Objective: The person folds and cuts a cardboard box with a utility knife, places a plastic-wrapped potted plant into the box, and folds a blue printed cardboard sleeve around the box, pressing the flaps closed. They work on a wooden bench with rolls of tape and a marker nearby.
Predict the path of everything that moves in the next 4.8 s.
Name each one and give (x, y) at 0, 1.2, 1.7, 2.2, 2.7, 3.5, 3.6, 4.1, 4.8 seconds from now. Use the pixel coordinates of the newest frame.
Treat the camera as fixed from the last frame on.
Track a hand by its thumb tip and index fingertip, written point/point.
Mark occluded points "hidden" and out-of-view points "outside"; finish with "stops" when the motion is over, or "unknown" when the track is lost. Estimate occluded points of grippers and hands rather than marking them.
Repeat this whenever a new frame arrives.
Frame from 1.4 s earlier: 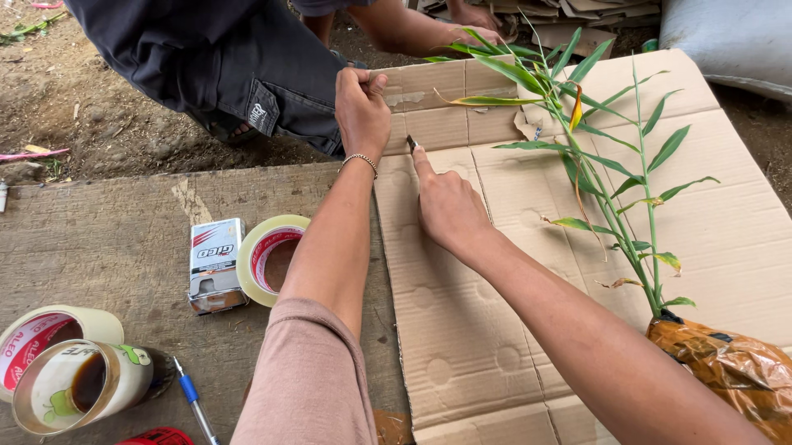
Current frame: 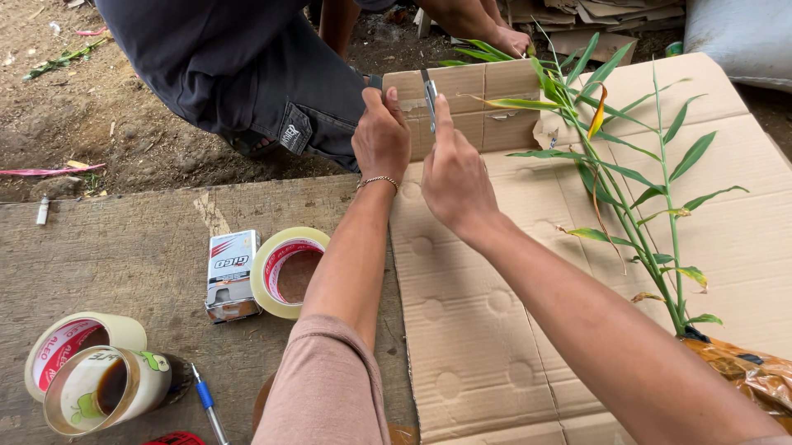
utility knife: (431, 99) (430, 147) (428, 158) (435, 175) (450, 169) (435, 164) (430, 164) (445, 157) (437, 177)
right hand: (438, 152)/(448, 96) (439, 200)/(442, 149) (442, 211)/(443, 162) (444, 200)/(440, 166) (462, 184)/(452, 159) (447, 183)/(445, 173) (445, 198)/(444, 162) (457, 165)/(450, 153) (448, 201)/(445, 178)

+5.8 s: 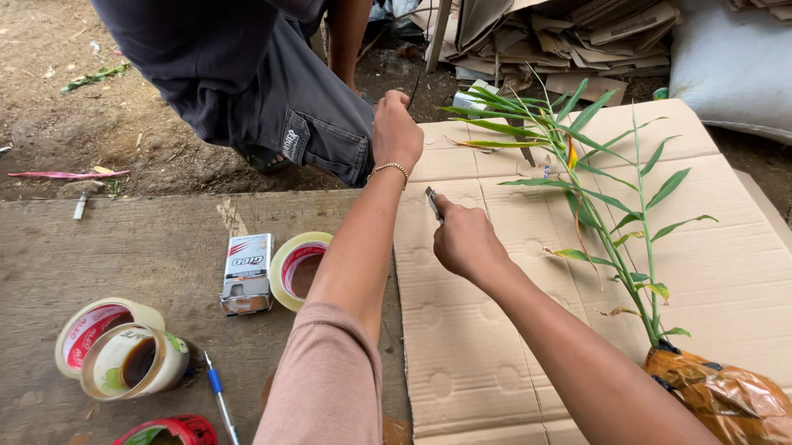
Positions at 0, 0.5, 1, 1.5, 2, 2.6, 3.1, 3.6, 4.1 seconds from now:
utility knife: (434, 204) (430, 195) (431, 197) (438, 223) (440, 252) (445, 286) (449, 319) (451, 326) (458, 369)
left hand: (405, 117)/(405, 96) (407, 293)/(406, 200) (412, 289)/(409, 201) (412, 286)/(408, 197) (412, 285)/(407, 199) (413, 283)/(407, 200) (411, 280)/(401, 201) (442, 288)/(421, 217) (443, 292)/(419, 216)
right hand: (454, 229)/(441, 197) (447, 219)/(437, 198) (446, 226)/(440, 199) (455, 255)/(450, 217) (459, 299)/(452, 251) (466, 340)/(458, 286) (470, 383)/(463, 325) (469, 389)/(462, 332) outside/(473, 380)

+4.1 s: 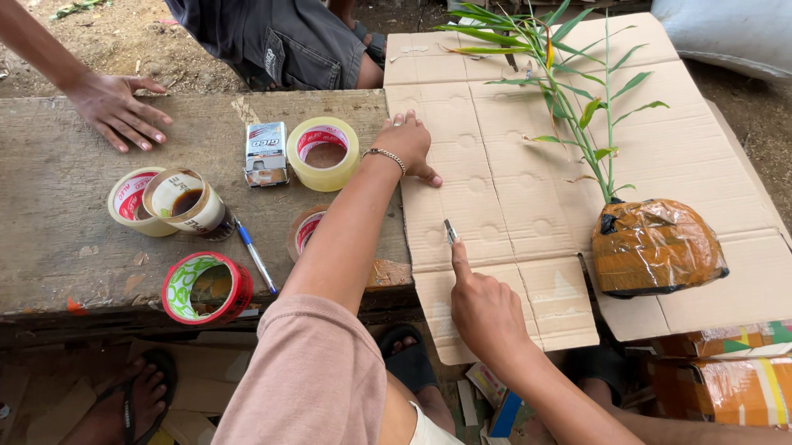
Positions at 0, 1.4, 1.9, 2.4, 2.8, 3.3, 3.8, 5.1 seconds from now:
utility knife: (450, 234) (483, 265) (448, 220) (461, 272) (465, 287) (468, 275) (456, 267) (463, 314)
left hand: (436, 188)/(415, 123) (402, 224)/(404, 219) (419, 271)/(416, 232) (398, 283)/(421, 238) (417, 276)/(398, 277) (424, 251)/(410, 265) (434, 252)/(404, 268) (439, 254)/(402, 269)
right hand: (467, 292)/(463, 242) (493, 290)/(490, 254) (455, 249)/(460, 211) (475, 313)/(475, 269) (478, 320)/(477, 279) (480, 305)/(478, 265) (472, 325)/(473, 270) (481, 380)/(476, 320)

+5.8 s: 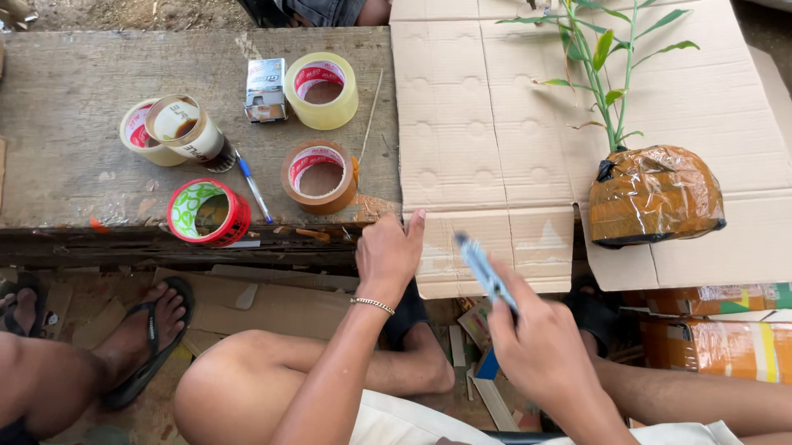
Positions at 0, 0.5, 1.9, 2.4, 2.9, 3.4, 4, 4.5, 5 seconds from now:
utility knife: (486, 274) (452, 226) (456, 284) (457, 297) (459, 309) (476, 344) (454, 236) (469, 383) (466, 166)
left hand: (422, 211)/(397, 233) (419, 219)/(414, 252) (419, 219)/(420, 252) (419, 219)/(419, 253) (419, 220)/(417, 256) (416, 217)/(414, 247) (418, 220)/(419, 247) (420, 218)/(414, 249) (439, 219)/(424, 186)
right hand: (497, 305)/(497, 260) (460, 267)/(467, 224) (466, 350)/(469, 290) (468, 364)/(470, 303) (470, 376)/(471, 313) (491, 381)/(485, 329) (463, 286)/(467, 239) (483, 418)/(473, 369) (473, 192)/(473, 150)

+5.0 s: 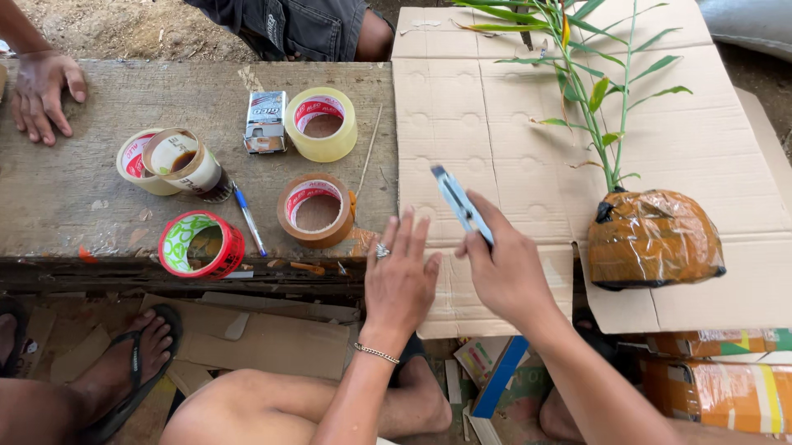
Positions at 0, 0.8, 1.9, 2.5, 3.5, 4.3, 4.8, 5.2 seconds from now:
utility knife: (463, 206) (440, 77) (446, 210) (660, 181) (681, 167) (727, 166) stops
flattened cardboard box with blue print: (563, 151) (563, 151) (563, 151) (563, 151) (563, 151) (558, 159) (587, 163) (604, 155)
leafy plant with tape-wrapped pot: (621, 198) (621, 198) (621, 198) (621, 198) (621, 198) (619, 202) (610, 205) (627, 217)
left hand: (435, 256)/(421, 223) (431, 251)/(430, 233) (401, 244)/(415, 237) (404, 254)/(411, 245) (515, 247)/(496, 226) (423, 163)/(402, 158) (575, 212)/(572, 212) (630, 202)/(554, 202)
right hand: (470, 232)/(470, 190) (454, 99)/(453, 73) (461, 249)/(463, 212) (685, 210)/(657, 165) (699, 184)/(714, 164) (634, 222)/(661, 190) (661, 218)/(637, 213) (652, 220)/(626, 205)

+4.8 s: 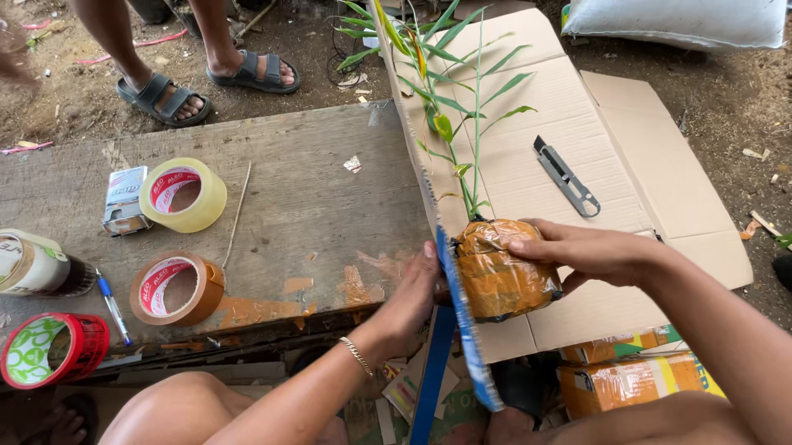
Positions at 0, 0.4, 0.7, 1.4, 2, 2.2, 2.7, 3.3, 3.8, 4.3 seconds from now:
flattened cardboard box with blue print: (464, 185) (474, 178) (504, 170) (506, 170) (502, 176) (497, 177) (506, 168) (507, 169) (507, 175) (507, 177)
leafy plant with tape-wrapped pot: (483, 227) (509, 232) (364, 32) stops
left hand: (432, 247)/(448, 239) (463, 236)/(431, 232) (514, 244)/(456, 223) (518, 244)/(442, 226) (491, 235)/(435, 223) (472, 231)/(433, 221) (469, 231)/(455, 231) (465, 243)/(461, 258) (472, 245)/(462, 241) (479, 101)/(500, 73)
right hand: (510, 241)/(513, 230) (511, 241)/(504, 223) (526, 267)/(512, 265) (610, 198)/(621, 145) (514, 241)/(534, 189) (509, 245)/(527, 190) (460, 306)/(534, 224) (441, 273)/(543, 205) (456, 279)/(541, 206) (445, 274)/(535, 203)

